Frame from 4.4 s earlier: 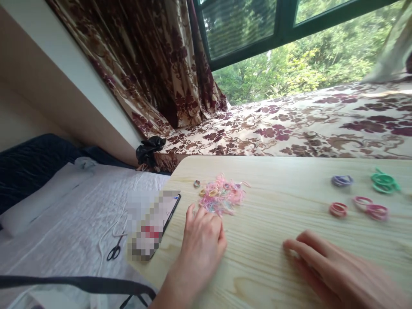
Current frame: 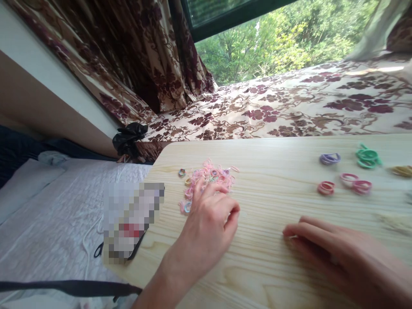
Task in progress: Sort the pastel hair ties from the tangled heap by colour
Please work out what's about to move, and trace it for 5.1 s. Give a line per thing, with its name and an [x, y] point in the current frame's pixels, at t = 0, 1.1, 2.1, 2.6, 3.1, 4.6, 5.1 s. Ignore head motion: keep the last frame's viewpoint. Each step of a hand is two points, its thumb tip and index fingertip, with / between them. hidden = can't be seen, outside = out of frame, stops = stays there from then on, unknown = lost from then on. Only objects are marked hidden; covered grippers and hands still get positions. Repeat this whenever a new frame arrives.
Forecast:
thin turquoise elastic band: hidden [276, 220] outside hidden hidden hidden hidden
thin turquoise elastic band: hidden hidden hidden [229, 214] [223, 215] [234, 202] [242, 199]
left hand: [232, 208]/[238, 218] [262, 220]/[275, 223] [248, 212]/[256, 204] [222, 200]/[230, 200] [219, 213]/[223, 218] [228, 203]/[237, 201] [232, 200]/[244, 195]
right hand: [291, 234]/[293, 247] [302, 227]/[295, 236] outside [402, 187]/[383, 177] unknown

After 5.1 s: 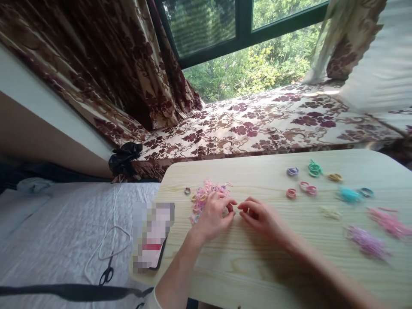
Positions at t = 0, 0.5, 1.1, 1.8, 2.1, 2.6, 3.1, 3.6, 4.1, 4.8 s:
thin turquoise elastic band: [237, 209] [234, 201] [247, 207] [355, 195] hidden hidden hidden hidden hidden hidden
thin purple elastic band: hidden hidden hidden hidden hidden hidden hidden [226, 230] [245, 235] [381, 251]
left hand: [230, 210]/[238, 205] [226, 208]/[234, 202] [223, 204]/[229, 204] [221, 206]/[226, 208] [215, 206]/[220, 207] [208, 218]/[214, 219] [208, 224]/[210, 225] [219, 227]/[222, 234] [238, 233]/[241, 239] [244, 231]/[250, 232]
right hand: [242, 211]/[238, 212] [240, 210]/[235, 208] [251, 206]/[250, 212] [359, 195]/[357, 199] [355, 197]/[352, 196] [247, 222]/[240, 221] [247, 221]/[241, 222] [247, 225]/[240, 224] [252, 234]/[248, 238] [387, 253]/[382, 253]

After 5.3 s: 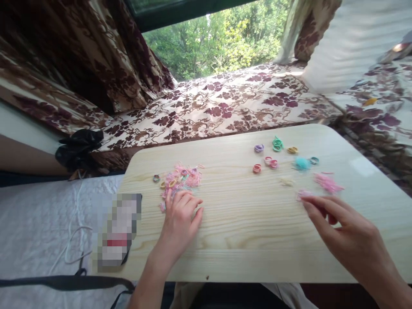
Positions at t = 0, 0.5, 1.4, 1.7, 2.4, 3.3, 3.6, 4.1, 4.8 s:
thin purple elastic band: hidden hidden hidden hidden [218, 215] [324, 205] hidden hidden hidden
left hand: [200, 205]/[204, 205] [180, 205]/[184, 205] [179, 211]/[181, 213] [181, 209]/[185, 214] [212, 216]/[215, 221] [203, 210]/[212, 203] [198, 209]/[207, 202] [184, 208]/[192, 202] [164, 212]/[167, 211]
right hand: [303, 205]/[299, 200] [225, 210]/[221, 209] [224, 209]/[222, 208] [225, 208]/[221, 209] [225, 213]/[220, 212] [329, 204]/[326, 204] [332, 203]/[327, 200] [239, 208]/[235, 207] [230, 210]/[227, 203]

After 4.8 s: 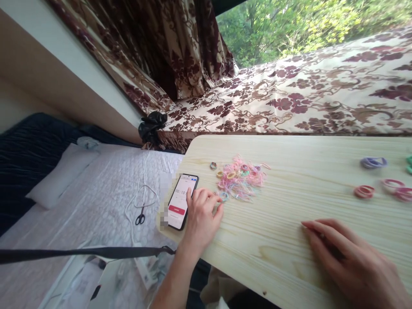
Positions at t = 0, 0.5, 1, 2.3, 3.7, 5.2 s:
light blue hair tie: [224, 196] [224, 196] [222, 195] [226, 199] outside outside
left hand: [219, 203]/[223, 203] [218, 202]/[222, 201] [218, 195]/[222, 198] [220, 196]/[227, 197] [271, 210]/[276, 215] [264, 214]/[265, 212]
right hand: [309, 235]/[302, 222] [310, 233]/[303, 224] [309, 234]/[303, 224] [308, 231]/[302, 224] outside outside

